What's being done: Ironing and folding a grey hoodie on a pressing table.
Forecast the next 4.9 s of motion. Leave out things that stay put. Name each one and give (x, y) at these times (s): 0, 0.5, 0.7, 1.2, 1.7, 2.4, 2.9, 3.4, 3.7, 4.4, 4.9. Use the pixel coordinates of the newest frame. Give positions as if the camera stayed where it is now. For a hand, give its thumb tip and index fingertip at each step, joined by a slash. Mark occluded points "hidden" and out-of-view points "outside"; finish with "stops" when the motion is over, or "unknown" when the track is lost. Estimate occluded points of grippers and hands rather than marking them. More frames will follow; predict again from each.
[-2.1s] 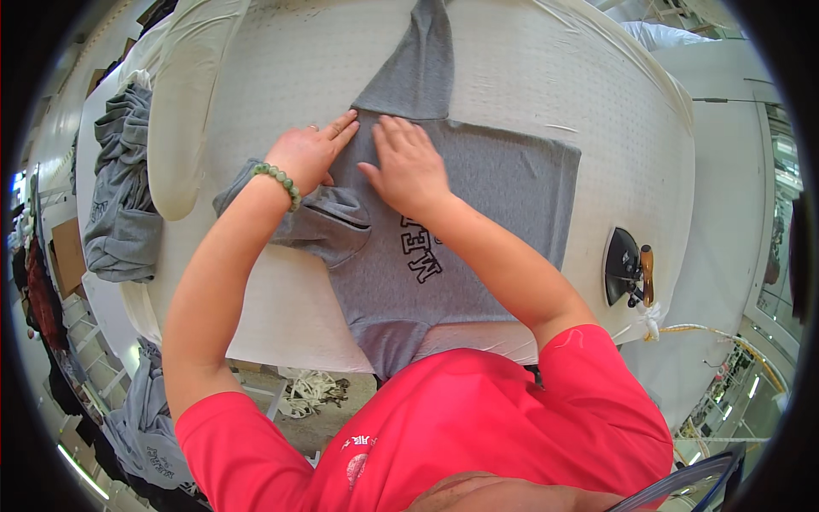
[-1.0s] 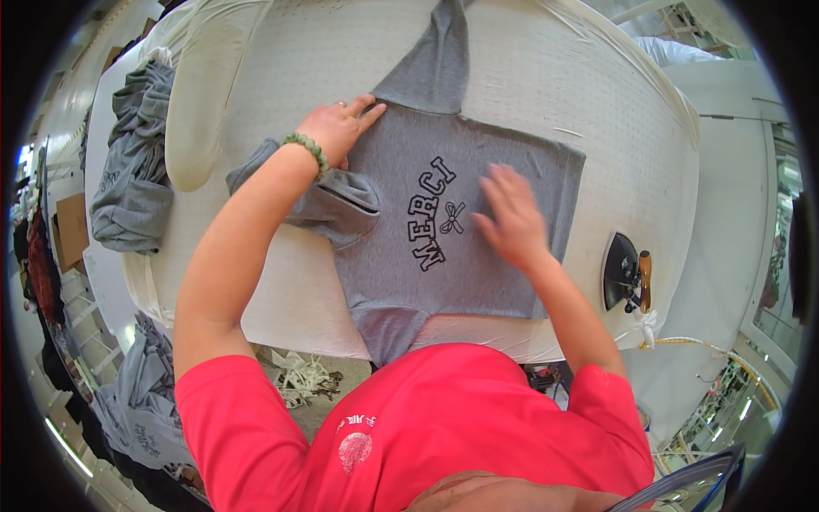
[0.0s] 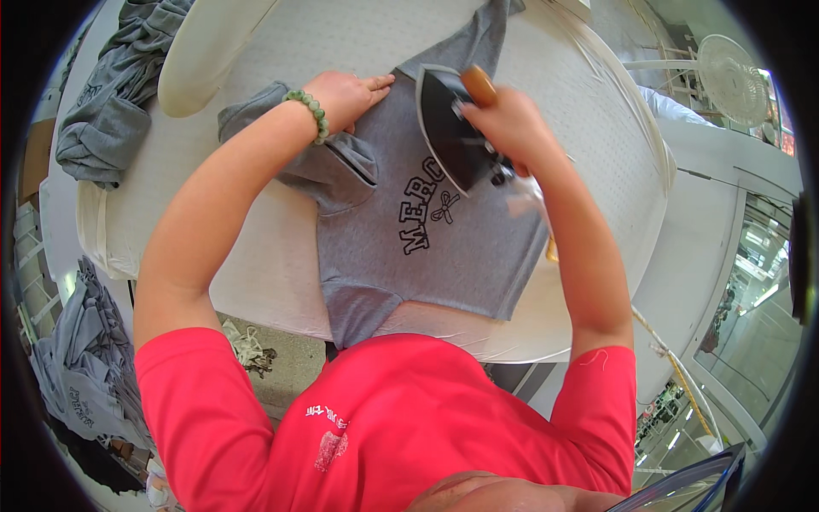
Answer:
black steam iron with wooden handle: (458, 128) (404, 103) (372, 121) (420, 141) (352, 275) (340, 276) (462, 262) (423, 264) (414, 263) (356, 274) (453, 278)
left hand: (342, 114)/(382, 87) (342, 122)/(352, 116) (307, 151)/(319, 138) (330, 273)/(327, 235) (349, 330)/(338, 324) (345, 344)/(334, 339) (331, 259)/(315, 259) (338, 260)/(328, 267) (335, 259)/(321, 265) (346, 350)/(339, 348) (340, 265)/(325, 259)
right hand: (470, 110)/(488, 120) (413, 85)/(439, 94) (376, 107)/(403, 99) (433, 117)/(456, 120) (372, 265)/(383, 233) (351, 256)/(360, 234) (481, 239)/(488, 223) (444, 246)/(447, 220) (436, 248)/(438, 221) (374, 262)/(377, 243) (474, 275)/(476, 239)

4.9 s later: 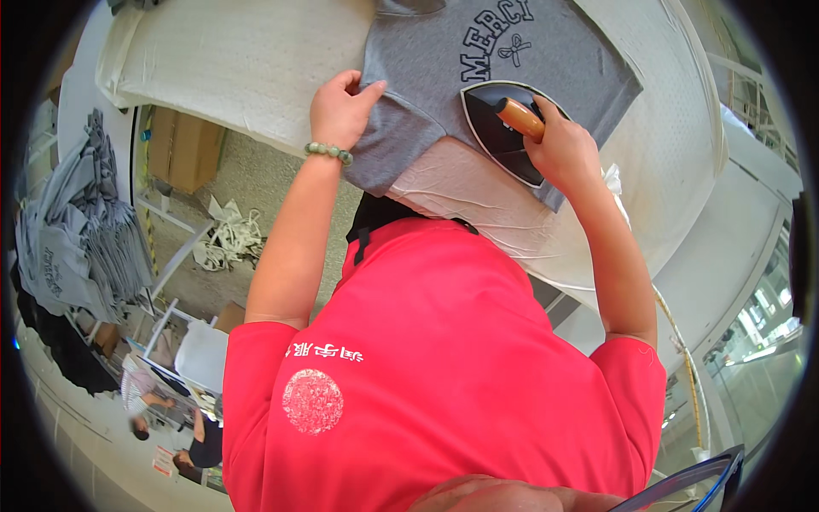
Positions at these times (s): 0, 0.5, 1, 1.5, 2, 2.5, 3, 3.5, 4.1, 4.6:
grey MERCI hoodie: (512, 50) (510, 50) (511, 49) (510, 49) (509, 47) (509, 48) (506, 48) (507, 36) (512, 52) (531, 57)
black steam iron with wooden handle: (509, 131) (520, 117) (520, 117) (520, 117) (520, 117) (520, 117) (514, 123) (391, 85) (532, 191) (583, 224)
left hand: (380, 88)/(363, 83) (364, 87)/(360, 80) (369, 93)/(363, 86) (378, 90)/(364, 85) (376, 79)/(365, 81) (375, 80)/(362, 82) (367, 85)/(349, 89) (370, 146)/(354, 147) (321, 161)/(310, 160) (545, 190)/(568, 162)
right hand: (533, 135)/(540, 99) (394, 91)/(399, 89) (406, 97)/(411, 94) (405, 102)/(408, 98) (384, 70)/(381, 34) (383, 69)/(379, 34) (530, 119)/(548, 92) (409, 86)/(405, 67) (542, 211)/(548, 185) (593, 231)/(608, 216)

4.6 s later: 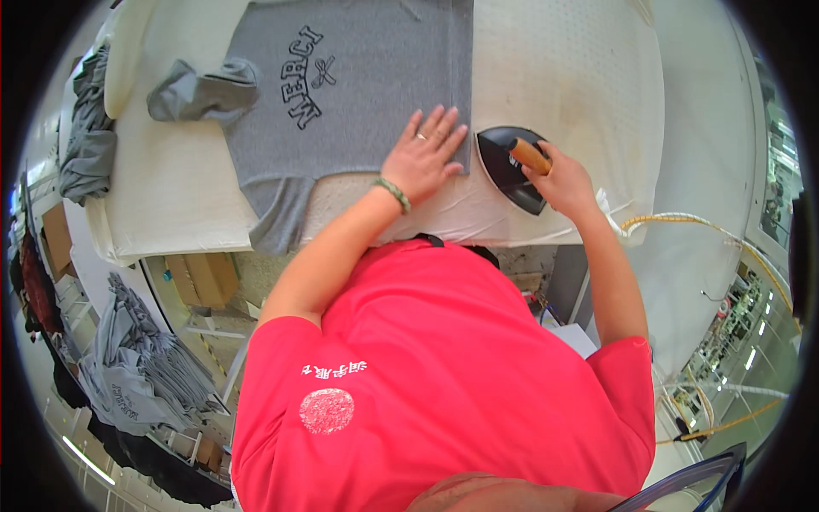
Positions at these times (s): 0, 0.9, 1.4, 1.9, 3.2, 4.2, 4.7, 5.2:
grey MERCI hoodie: (321, 73) (321, 73) (330, 66) (335, 48) (325, 76) stops
black steam iron with wooden handle: (517, 166) (460, 168) (454, 174) (449, 73) outside (368, 37) (361, 35) (361, 35)
left hand: (453, 160)/(455, 120) (436, 56)/(449, 26) (461, 5)/(451, 2) (469, 0)/outside (262, 15)/(249, 15) (309, 31)/(305, 6) (298, 27)/(290, 5) (296, 29)/(288, 6)
right hand: (533, 167)/(543, 140) (472, 191)/(485, 154) (451, 199)/(473, 169) (462, 100)/(471, 72) outside (366, 25)/(399, 13) (358, 22)/(396, 14) (356, 22)/(393, 16)

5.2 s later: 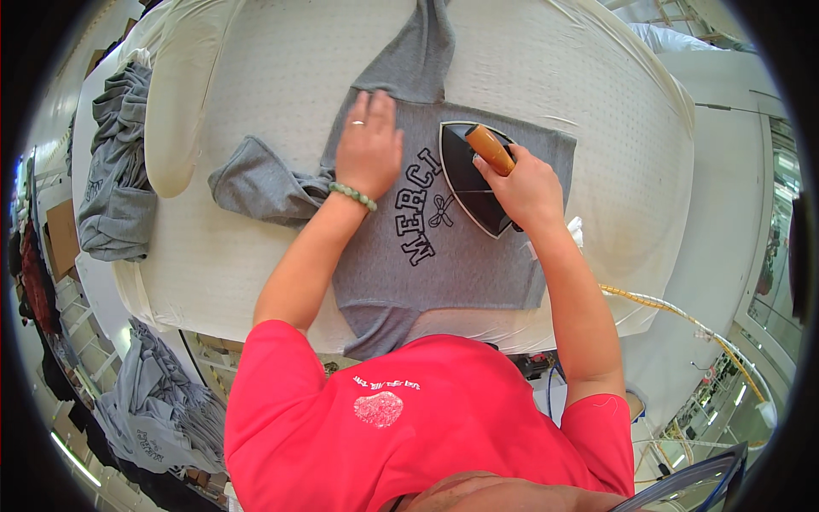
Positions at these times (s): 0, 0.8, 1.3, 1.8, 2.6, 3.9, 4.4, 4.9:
black steam iron with wooden handle: (479, 173) (449, 181) (407, 178) (512, 132) (627, 219) (586, 194) (572, 296) (558, 339)
left hand: (403, 137)/(396, 104) (369, 85)/(352, 86) (325, 93)/(324, 88) (425, 174)/(428, 162) (550, 163)/(566, 138) (548, 285)/(554, 246) (516, 314)/(531, 291) (454, 302)/(447, 285)
right hand: (480, 162)/(508, 153) (460, 176)/(484, 168) (403, 180)/(432, 169) (486, 117)/(506, 134) (616, 197)/(618, 205) (568, 141)/(571, 136) (561, 225)/(561, 210) (552, 288)/(552, 267)

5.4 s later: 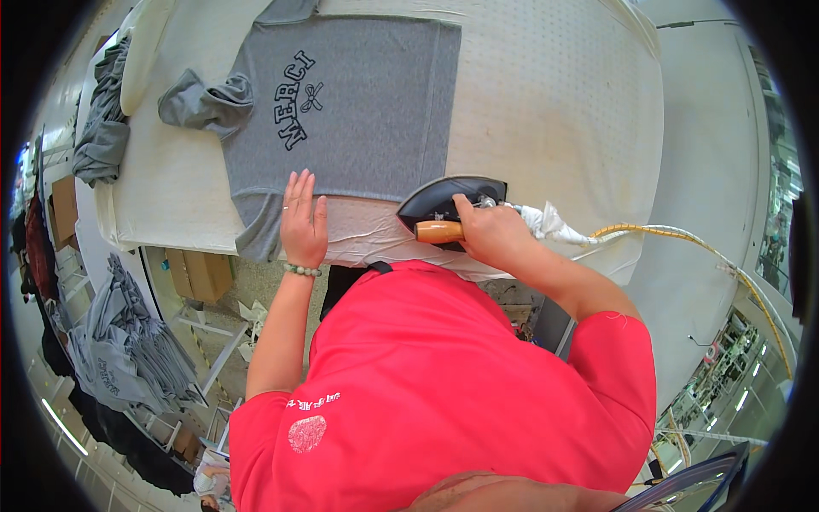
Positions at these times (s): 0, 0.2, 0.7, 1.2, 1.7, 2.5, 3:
grey MERCI hoodie: (311, 97) (311, 97) (313, 105) (315, 99) (322, 234) (124, 339) (114, 428)
black steam iron with wooden handle: (448, 211) (441, 155) (506, 51) (496, 143) (496, 143) hidden hidden
left hand: (321, 198)/(313, 175) (323, 189)/(314, 164) (237, 193)/(227, 202) (237, 207)/(248, 216) (287, 336)/(299, 339) (152, 420)/(153, 421) (167, 477)/(165, 480)
right hand: (465, 235)/(462, 202) (456, 174)/(457, 148) (530, 52)/(539, 66) (518, 87)/(528, 65) (272, 144)/(269, 139) (43, 279)/(38, 261) (64, 368)/(57, 363)

